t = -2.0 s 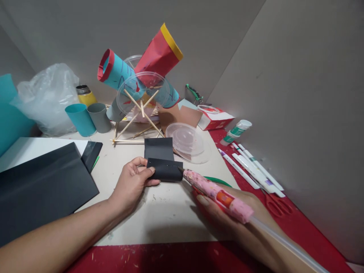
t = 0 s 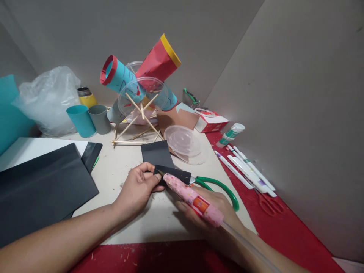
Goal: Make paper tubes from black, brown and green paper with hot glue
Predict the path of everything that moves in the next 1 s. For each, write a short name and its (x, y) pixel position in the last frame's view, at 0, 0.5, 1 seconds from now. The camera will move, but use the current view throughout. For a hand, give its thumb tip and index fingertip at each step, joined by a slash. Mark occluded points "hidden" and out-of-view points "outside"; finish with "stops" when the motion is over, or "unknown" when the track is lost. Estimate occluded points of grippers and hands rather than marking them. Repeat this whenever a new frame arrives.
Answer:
pink hot glue gun: (195, 201) (201, 201) (206, 201)

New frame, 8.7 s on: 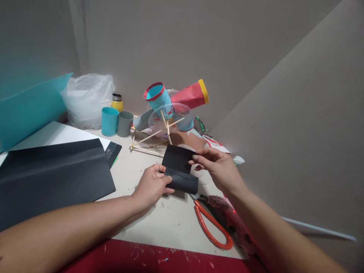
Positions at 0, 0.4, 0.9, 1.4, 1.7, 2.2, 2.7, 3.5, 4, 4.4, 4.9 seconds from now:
black paper tube: (181, 174) (194, 188) (191, 188) (190, 186) (189, 185) (190, 184) (189, 183) (198, 183) (201, 185) (195, 187) (198, 190)
left hand: (172, 179)/(168, 174) (184, 186)/(182, 181) (183, 185)/(182, 181) (182, 184)/(180, 180) (180, 183)/(180, 179) (183, 178)/(179, 178) (179, 172)/(176, 179) (188, 174)/(181, 180) (189, 178)/(193, 180) (193, 181)/(192, 181) (198, 192)/(192, 188)
right hand: (191, 157)/(194, 157) (216, 187)/(210, 179) (212, 193)/(203, 183) (214, 194)/(203, 182) (213, 194)/(203, 180) (213, 195)/(203, 180) (211, 197)/(201, 182) (213, 185)/(213, 205) (208, 185)/(199, 188) (203, 189)/(198, 202) (203, 192)/(194, 201)

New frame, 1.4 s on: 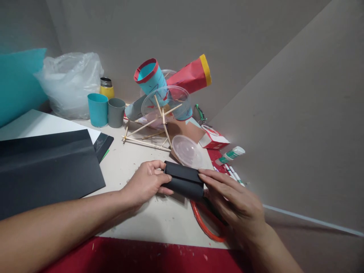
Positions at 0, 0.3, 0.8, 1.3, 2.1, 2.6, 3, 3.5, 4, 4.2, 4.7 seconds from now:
black paper tube: (184, 181) (183, 180) (184, 179) (183, 178) (193, 178) (197, 180) (189, 182) (192, 185) (193, 184) (192, 184) (195, 179)
left hand: (175, 178)/(173, 174) (174, 177)/(174, 173) (177, 172)/(172, 172) (173, 166)/(170, 173) (183, 168)/(175, 174) (183, 173)/(188, 174) (187, 176)/(186, 175) (193, 188)/(187, 183) (194, 189)/(187, 189) (194, 188)/(188, 187) (190, 178)/(186, 172)
right hand: (210, 188)/(199, 177) (209, 188)/(198, 174) (209, 189)/(199, 175) (207, 191)/(197, 176) (210, 179)/(208, 200) (205, 180)/(194, 182) (198, 184)/(192, 197) (199, 187)/(188, 196) (199, 193)/(187, 197) (198, 193)/(187, 196) (225, 183)/(215, 206)

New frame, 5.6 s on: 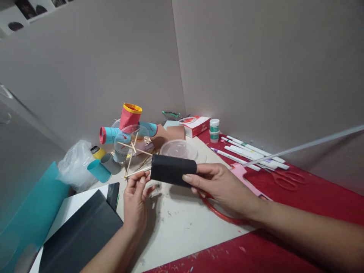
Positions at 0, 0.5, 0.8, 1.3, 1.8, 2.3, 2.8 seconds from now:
black paper tube: (173, 171) (159, 204) (159, 204) (154, 192) (158, 203) (159, 207) (165, 212)
left hand: (146, 177)/(146, 174) (135, 178)/(136, 168) (145, 177)/(138, 163) (149, 189)/(148, 167) (145, 185)/(141, 164) (148, 176)/(162, 175) (152, 180)/(172, 184)
right hand: (182, 177)/(182, 181) (184, 187)/(195, 199) (185, 200)/(189, 205) (186, 198)/(191, 203) (186, 195)/(186, 195) (182, 221)/(160, 199) (177, 219)/(178, 227)

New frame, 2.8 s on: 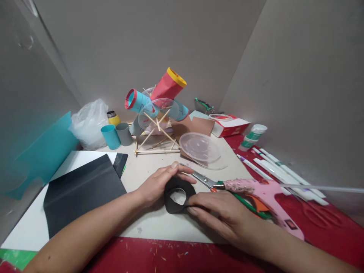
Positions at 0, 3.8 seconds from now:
black paper tube: (179, 196) (98, 146)
left hand: (177, 161)/(195, 172) (231, 232)/(210, 225)
right hand: (193, 207)/(189, 213) (211, 212)/(209, 215)

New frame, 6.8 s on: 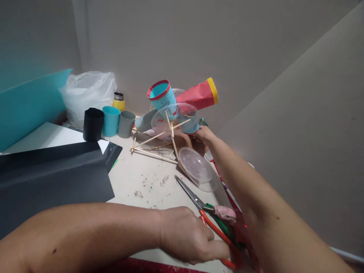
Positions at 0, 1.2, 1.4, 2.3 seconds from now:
brown paper sheet: (193, 142) outside outside outside
left hand: (207, 250)/(216, 250) (227, 248)/(255, 228) (247, 230)/(237, 236) (251, 189)/(245, 198)
right hand: (188, 124)/(189, 123) (286, 197)/(262, 185) (300, 206)/(274, 191) (284, 230)/(282, 214)

